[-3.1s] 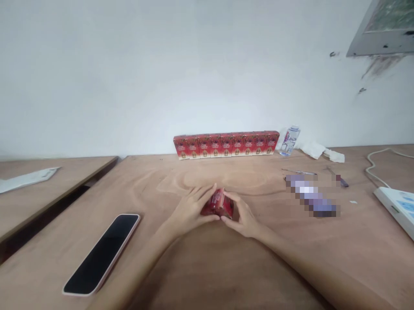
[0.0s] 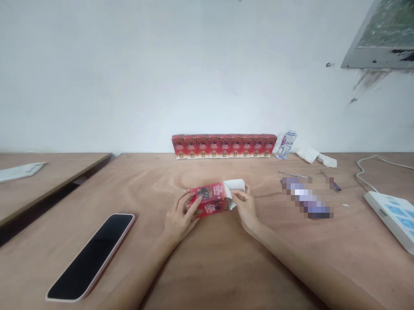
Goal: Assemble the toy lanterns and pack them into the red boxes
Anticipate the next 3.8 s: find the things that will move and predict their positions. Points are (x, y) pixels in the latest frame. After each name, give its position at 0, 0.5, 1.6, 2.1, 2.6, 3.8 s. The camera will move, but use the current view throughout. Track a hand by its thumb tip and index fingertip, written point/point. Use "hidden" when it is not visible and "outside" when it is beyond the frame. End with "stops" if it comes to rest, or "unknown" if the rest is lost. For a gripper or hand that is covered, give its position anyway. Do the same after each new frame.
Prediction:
small red cardboard box: (208, 200) hidden (182, 198) (185, 199) (186, 197) hidden
gold toy lantern: hidden (239, 174) (235, 196) stops
right hand: (230, 192)/(227, 195) (256, 159)/(255, 163) (204, 213)/(209, 205) (204, 218)/(213, 213) (206, 217)/(213, 197) (206, 234)/(192, 232)

